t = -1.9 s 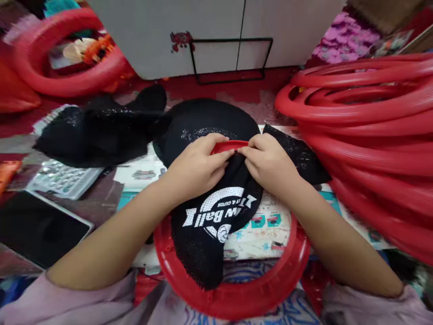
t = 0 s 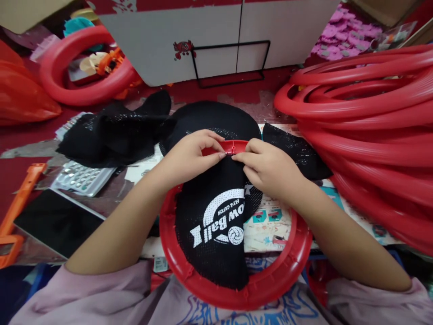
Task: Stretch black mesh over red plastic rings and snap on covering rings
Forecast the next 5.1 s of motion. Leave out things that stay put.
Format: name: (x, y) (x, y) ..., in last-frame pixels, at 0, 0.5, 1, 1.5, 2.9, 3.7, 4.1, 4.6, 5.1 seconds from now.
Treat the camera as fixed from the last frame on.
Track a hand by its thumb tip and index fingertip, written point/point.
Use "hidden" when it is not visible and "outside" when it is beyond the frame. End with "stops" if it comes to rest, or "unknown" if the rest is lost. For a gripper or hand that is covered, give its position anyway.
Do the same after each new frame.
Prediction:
left hand: (223, 153)/(225, 157) (222, 149)/(221, 155) (223, 148)/(220, 155) (215, 156)/(218, 147) (218, 149)/(213, 155) (214, 147)/(210, 152) (216, 149)/(211, 154) (224, 157)/(231, 155) (224, 155)/(235, 156)
right hand: (244, 161)/(234, 161) (245, 158)/(236, 158) (244, 157)/(236, 156) (245, 175)/(240, 176) (243, 162)/(228, 160) (239, 159)/(225, 154) (242, 159)/(229, 155) (247, 152)/(238, 151) (248, 152)/(237, 154)

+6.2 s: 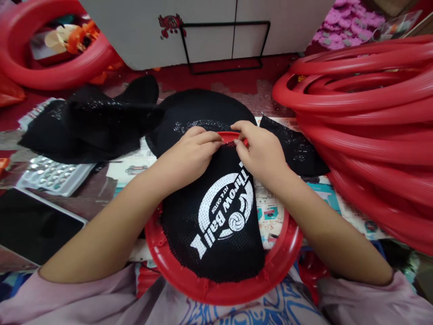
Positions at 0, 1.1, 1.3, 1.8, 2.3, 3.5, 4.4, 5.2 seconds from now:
red plastic ring with pegs: (223, 218) (238, 204) (240, 202) (232, 216) (234, 217) (232, 216) stops
black mesh with Throw Ball logo: (216, 211) (240, 201) (240, 201) (231, 214) stops
left hand: (215, 149)/(223, 147) (222, 150)/(211, 124) (223, 154)/(217, 130) (217, 158)/(219, 139) (220, 154)/(219, 151) (214, 140)/(212, 146) (231, 149)/(229, 150) (223, 139)/(219, 145)
right hand: (241, 141)/(231, 128) (246, 160)/(246, 158) (248, 170)/(251, 176) (241, 184)/(234, 161) (246, 160)/(242, 163) (242, 157)/(231, 154) (240, 158)/(245, 153) (245, 153)/(234, 152)

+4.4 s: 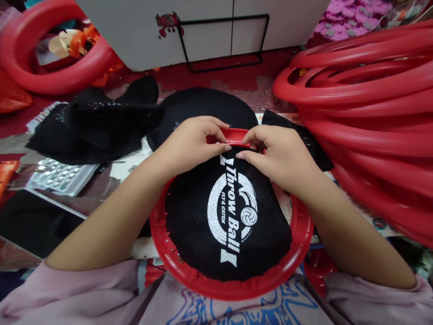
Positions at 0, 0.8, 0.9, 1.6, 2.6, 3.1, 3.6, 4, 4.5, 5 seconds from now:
red plastic ring with pegs: (231, 214) (232, 216) (231, 216) (220, 219) (230, 226) (236, 222) (235, 219) stops
black mesh with Throw Ball logo: (229, 211) (229, 211) (229, 211) (218, 217) (227, 223) (233, 219) (231, 217) (232, 215) (235, 213) (236, 212)
left hand: (231, 147)/(229, 149) (223, 138)/(218, 143) (224, 138)/(219, 144) (219, 152)/(222, 139) (215, 155)/(216, 146) (227, 169)/(231, 156) (226, 144)/(219, 149) (223, 141)/(220, 144) (223, 140)/(229, 135) (229, 148)/(239, 144)
right hand: (240, 156)/(245, 150) (245, 151)/(235, 150) (245, 150)/(235, 149) (249, 180)/(255, 189) (248, 184)/(234, 164) (253, 179)/(241, 163) (255, 160)/(237, 162) (255, 157)/(241, 155) (258, 147)/(244, 147) (250, 142)/(247, 147)

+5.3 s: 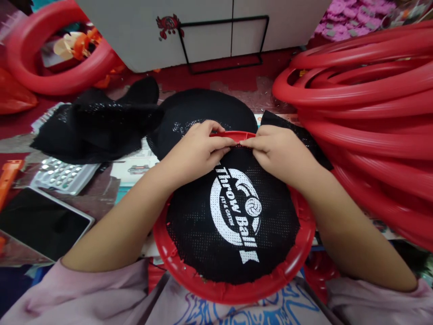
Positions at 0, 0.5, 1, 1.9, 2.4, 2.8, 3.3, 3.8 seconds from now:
left hand: (229, 149)/(238, 145) (227, 149)/(235, 145) (228, 149)/(234, 146) (238, 148)/(238, 148) (234, 137)/(229, 145) (234, 140)/(229, 146) (234, 140)/(231, 144) (235, 139)/(238, 135)
right hand: (255, 144)/(243, 147) (261, 139)/(249, 126) (260, 138)/(251, 130) (257, 157)/(261, 163) (262, 143)/(263, 148) (261, 146)/(263, 150) (264, 143)/(261, 149) (259, 145)/(263, 153)

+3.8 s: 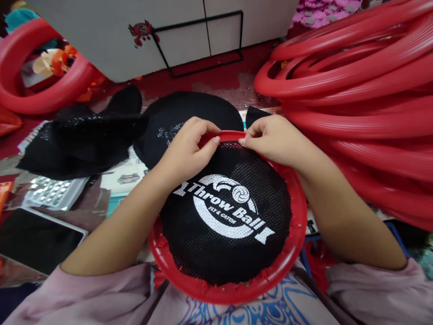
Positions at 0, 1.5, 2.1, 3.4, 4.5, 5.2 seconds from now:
red plastic ring with pegs: (227, 217) (231, 216) (231, 217) (231, 219) (228, 222) (231, 225)
left hand: (216, 139)/(220, 134) (223, 146)/(221, 149) (220, 139)/(216, 147) (219, 144)/(220, 151) (188, 188)/(194, 169) (181, 208)/(163, 180)
right hand: (242, 142)/(247, 149) (242, 151)/(245, 155) (249, 143)/(248, 151) (247, 142)/(250, 150) (257, 148)/(259, 156) (262, 151)/(267, 157)

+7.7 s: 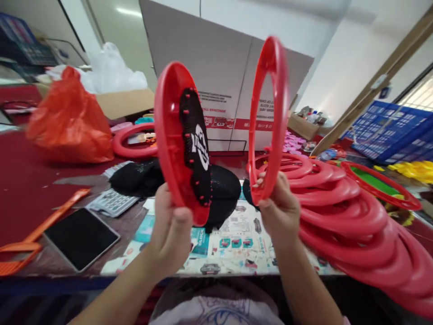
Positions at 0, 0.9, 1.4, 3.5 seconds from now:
red plastic ring with pegs: (180, 144) (221, 162) (226, 169) (238, 185)
black mesh with Throw Ball logo: (197, 146) hidden hidden (228, 179)
red plastic covering ring: (268, 122) (236, 163) (242, 169) (255, 181)
left hand: (179, 212)/(188, 188) (230, 228)/(232, 201) (231, 234)/(236, 207) (250, 258)/(244, 220)
right hand: (259, 201)/(266, 175) (234, 229)/(233, 200) (232, 237)/(236, 203) (242, 265)/(233, 237)

